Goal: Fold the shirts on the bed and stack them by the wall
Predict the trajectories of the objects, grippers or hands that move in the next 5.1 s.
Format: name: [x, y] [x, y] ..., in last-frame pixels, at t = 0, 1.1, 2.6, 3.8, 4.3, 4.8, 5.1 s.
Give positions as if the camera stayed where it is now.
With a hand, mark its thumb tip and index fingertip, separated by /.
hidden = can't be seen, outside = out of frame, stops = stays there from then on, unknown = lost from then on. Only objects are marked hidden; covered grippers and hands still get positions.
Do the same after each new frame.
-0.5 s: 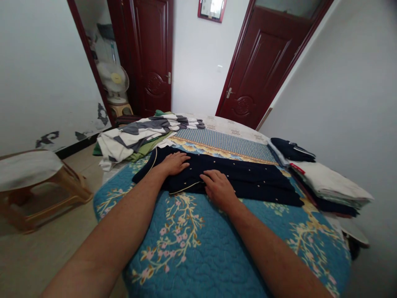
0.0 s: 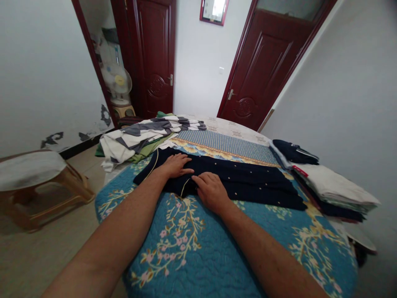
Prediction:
navy dotted shirt with cream piping: [218, 177] [222, 178] [224, 179] [211, 175] [207, 174] stops
left hand: [194, 171]/[191, 160] [184, 182]/[195, 170] [183, 156]/[186, 157] [207, 171]/[205, 159] stops
right hand: [198, 188]/[192, 179] [205, 170]/[205, 177] [208, 169]/[207, 163] [225, 169]/[229, 164] [269, 183]/[275, 182] [271, 181]/[278, 179] [274, 174]/[281, 169]

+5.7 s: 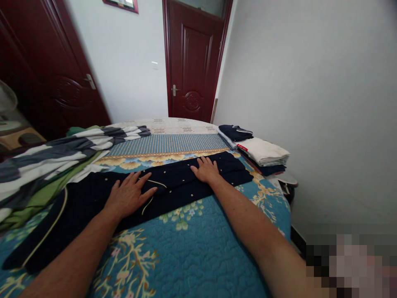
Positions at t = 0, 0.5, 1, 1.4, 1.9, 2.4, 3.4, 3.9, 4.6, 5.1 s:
navy dotted shirt with cream piping: [161, 187] [161, 189] [172, 188] [179, 188] [182, 184] [174, 186] [166, 186] [163, 186] [161, 188] [158, 191]
left hand: [155, 188]/[150, 174] [154, 190]/[144, 174] [158, 191]/[146, 176] [158, 191]/[146, 176] [129, 184]/[106, 182] [127, 184]/[107, 179] [154, 190]/[146, 178] [153, 189]/[146, 179] [154, 187]/[148, 180] [154, 186]/[149, 180]
right hand: [191, 166]/[198, 159] [211, 156]/[218, 152] unknown

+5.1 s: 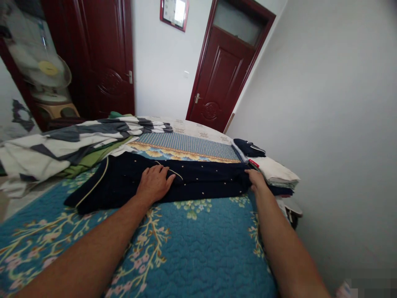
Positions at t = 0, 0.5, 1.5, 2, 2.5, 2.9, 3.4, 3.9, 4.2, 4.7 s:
navy dotted shirt with cream piping: [174, 180] [160, 180] [157, 181] [157, 178] [153, 181] [153, 180] [152, 180] [159, 181] [162, 181] [156, 181]
left hand: [174, 175]/[169, 169] [174, 176]/[169, 169] [177, 177]/[178, 164] [209, 191]/[208, 177] [204, 191]/[199, 178] [204, 191]/[199, 177] [205, 193]/[200, 179] [174, 174]/[171, 176] [156, 169]/[155, 172] [152, 165]/[156, 169]
right hand: [244, 168]/[242, 167] [204, 178]/[205, 174] [214, 169]/[209, 164] [209, 175]/[212, 167] [206, 165]/[211, 161] [207, 161]/[213, 157] [214, 179]/[221, 171] [222, 178]/[223, 177] [221, 177]/[222, 180] [201, 162]/[207, 164]

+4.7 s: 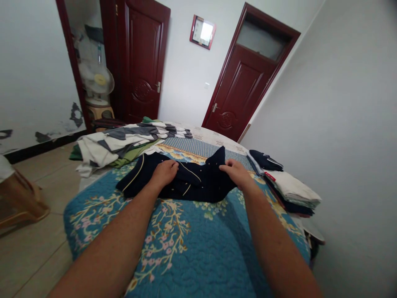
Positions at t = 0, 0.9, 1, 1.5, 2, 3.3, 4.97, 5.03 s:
navy dotted shirt with cream piping: [180, 179] [168, 177] [167, 178] [167, 179] [169, 179] [202, 184] [183, 177] [184, 177]
left hand: [178, 164]/[179, 169] [180, 172]/[182, 163] [179, 171]/[183, 164] [192, 181]/[189, 170] [192, 180]/[186, 169] [178, 165]/[173, 165] [181, 166]/[178, 171] [181, 166]/[178, 169]
right hand: [221, 167]/[226, 169] [197, 170]/[196, 164] [192, 174]/[193, 166] [195, 171]/[196, 167] [198, 169]/[202, 165] [231, 184]/[230, 184] [174, 199]/[176, 182] [172, 206]/[176, 181]

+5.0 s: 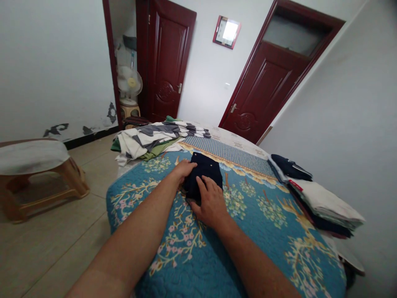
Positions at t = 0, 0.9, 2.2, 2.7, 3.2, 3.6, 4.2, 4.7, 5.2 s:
navy dotted shirt with cream piping: [204, 175] [227, 180] [227, 189] [229, 189] [228, 187] [230, 187] [230, 186] [232, 188] [233, 188]
left hand: [201, 163]/[198, 167] [202, 157]/[203, 162] [219, 177]/[223, 168] [224, 174]/[227, 168] [223, 183]/[224, 179] [224, 184]/[225, 181] [230, 193]/[234, 189] [228, 192]/[232, 189] [230, 193]/[233, 194]

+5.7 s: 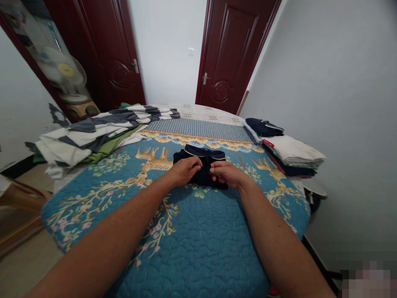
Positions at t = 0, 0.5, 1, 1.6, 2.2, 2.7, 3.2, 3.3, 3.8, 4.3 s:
left hand: [199, 167]/[201, 169] [201, 171]/[203, 172] [204, 172]/[204, 175] [203, 172]/[202, 174] [202, 173]/[203, 176] [201, 173]/[207, 175] [203, 173]/[205, 175] [202, 170]/[204, 172] [202, 166]/[202, 169] [200, 167]/[200, 170]
right hand: [210, 172]/[211, 172] [209, 172]/[211, 173] [208, 172]/[207, 172] [207, 174]/[208, 172] [209, 175]/[202, 171] [210, 176]/[205, 173] [210, 176]/[207, 175] [210, 175]/[206, 174] [207, 173]/[203, 171] [209, 172]/[206, 170]

